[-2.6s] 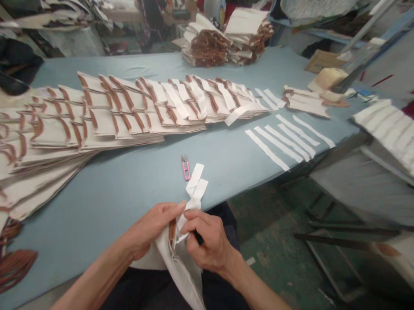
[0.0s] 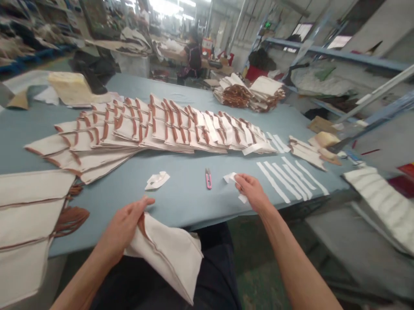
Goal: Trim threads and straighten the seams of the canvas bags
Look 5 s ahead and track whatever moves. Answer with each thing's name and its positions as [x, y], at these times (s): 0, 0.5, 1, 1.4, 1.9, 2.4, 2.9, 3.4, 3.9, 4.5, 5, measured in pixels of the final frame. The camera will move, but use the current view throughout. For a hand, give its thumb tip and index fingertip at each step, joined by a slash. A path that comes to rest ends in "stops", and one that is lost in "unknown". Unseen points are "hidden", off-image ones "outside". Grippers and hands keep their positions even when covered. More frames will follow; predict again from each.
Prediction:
cream canvas bag with brown lining: hidden [180, 272] [176, 285] [160, 288] stops
long white fabric strip: [234, 183] [201, 210] [205, 226] [185, 257] [182, 271] [172, 268] [175, 269] [177, 306] [172, 287] [166, 264] [166, 274]
crumpled white fabric scrap: [157, 180] [157, 180] [157, 180] [157, 180] [157, 180] [157, 180] [157, 180] [190, 175] [191, 179] stops
right hand: [231, 174]/[233, 183] [204, 204]/[202, 208] [206, 219]/[204, 220] [193, 263]/[189, 265] [198, 285]/[196, 272] [215, 277]/[217, 289] [193, 223]/[194, 222] [192, 170]/[193, 171] [205, 169]/[205, 168] [155, 270]/[156, 270] [178, 233]/[171, 240]

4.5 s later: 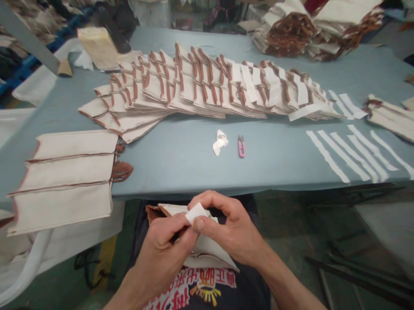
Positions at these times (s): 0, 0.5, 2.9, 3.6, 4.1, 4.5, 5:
cream canvas bag with brown lining: [197, 245] [197, 245] [197, 245] [180, 243] [181, 232] stops
long white fabric strip: [199, 215] [199, 224] [208, 209] [201, 235] [198, 237] [200, 233] [196, 230]
left hand: [196, 221]/[195, 247] [196, 229]/[193, 255] unknown
right hand: [191, 217]/[191, 218] [213, 189]/[203, 195] [248, 171]/[238, 174] [208, 232]/[205, 244] [197, 232]/[188, 232] [200, 223]/[192, 220] [194, 219]/[192, 221]

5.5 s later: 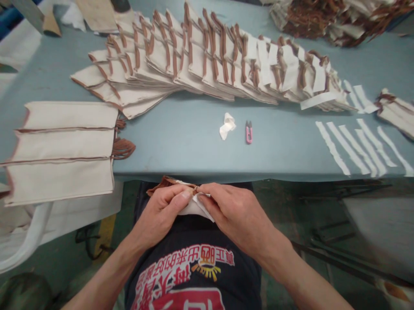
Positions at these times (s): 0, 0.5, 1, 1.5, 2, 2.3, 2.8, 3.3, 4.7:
cream canvas bag with brown lining: [189, 200] [190, 202] [188, 204] [192, 207] [193, 209] [201, 223] [190, 250] [189, 234] [210, 229]
long white fabric strip: [202, 205] [204, 211] [202, 217] [205, 228] [199, 235] [206, 228] [201, 254] [193, 229] [212, 238]
left hand: [194, 193]/[198, 206] [196, 201]/[199, 213] [191, 208]/[195, 215] [192, 215]/[195, 224] [195, 217]/[185, 224] [201, 207]/[191, 217] [190, 218]/[187, 238] [184, 207]/[189, 222] [200, 213]/[202, 226]
right hand: [199, 195]/[197, 199] [201, 198]/[198, 204] [196, 205]/[195, 207] [193, 223]/[204, 216] [197, 213]/[193, 223] [208, 193]/[214, 198] [168, 244]/[209, 212] [204, 206]/[204, 217] [222, 217]/[218, 224]

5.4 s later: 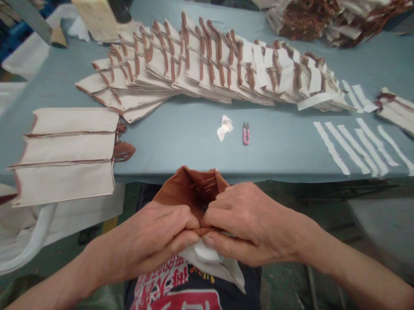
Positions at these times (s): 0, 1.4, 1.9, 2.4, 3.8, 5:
cream canvas bag with brown lining: [199, 220] [210, 230] [213, 229] [211, 223] [255, 243] [184, 238]
long white fabric strip: [207, 252] [215, 246] [215, 254] [229, 255] hidden hidden
left hand: [195, 234]/[188, 245] [202, 221]/[190, 239] [217, 236]/[195, 245] [221, 234]/[210, 262] outside/[239, 283] [185, 221]/[172, 247]
right hand: [202, 232]/[217, 237] [215, 226]/[219, 236] [218, 233]/[221, 235] [229, 226]/[230, 232] [312, 185]/[306, 203] [175, 267]/[193, 207]

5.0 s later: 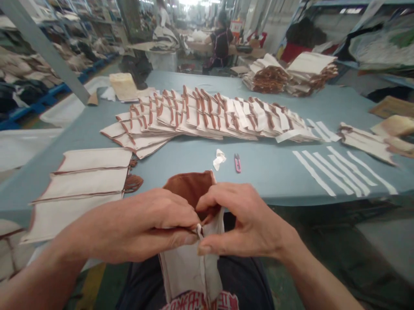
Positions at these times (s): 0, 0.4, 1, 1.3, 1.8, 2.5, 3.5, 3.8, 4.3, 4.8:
cream canvas bag with brown lining: [193, 245] [197, 246] [198, 248] [197, 249] [195, 246] [193, 246] [192, 245] [196, 243] [202, 248] [201, 246]
left hand: [193, 236]/[184, 255] [193, 221]/[193, 221] [191, 215]/[189, 230] [191, 216]/[185, 234] [196, 215]/[192, 227] [188, 212]/[187, 224] [187, 220]/[178, 229] [193, 229]/[179, 243] [196, 241]/[176, 264] [165, 211]/[180, 198]
right hand: [189, 259]/[199, 222] [197, 226]/[214, 229] [205, 216]/[211, 222] [202, 220]/[211, 226] [200, 214]/[207, 222] [200, 217]/[204, 221] [196, 225]/[197, 235] [201, 231]/[202, 242] [211, 235]/[218, 224] [221, 237]/[234, 240]

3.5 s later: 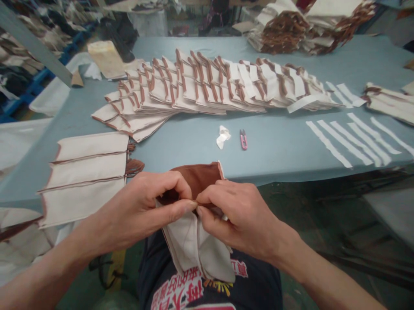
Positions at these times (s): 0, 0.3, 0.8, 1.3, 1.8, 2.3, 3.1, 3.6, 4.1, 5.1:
cream canvas bag with brown lining: [197, 226] [202, 224] [208, 230] [206, 229] [227, 236] [232, 227] [225, 227] [218, 227] [213, 227] [212, 233]
left hand: [190, 201]/[181, 211] [197, 210]/[183, 225] [200, 223]/[179, 249] [163, 194]/[179, 179] [213, 199]/[217, 209] [222, 193]/[218, 209] [215, 198]/[212, 207] [208, 196]/[210, 206] [209, 196]/[201, 205] [201, 204]/[195, 214]
right hand: [200, 205]/[202, 215] [206, 212]/[208, 222] [217, 216]/[224, 203] [230, 220]/[244, 220] [227, 213]/[242, 214] [224, 212]/[239, 199] [216, 198]/[231, 197] [213, 194]/[227, 196] [207, 192]/[223, 194] [210, 200]/[215, 202]

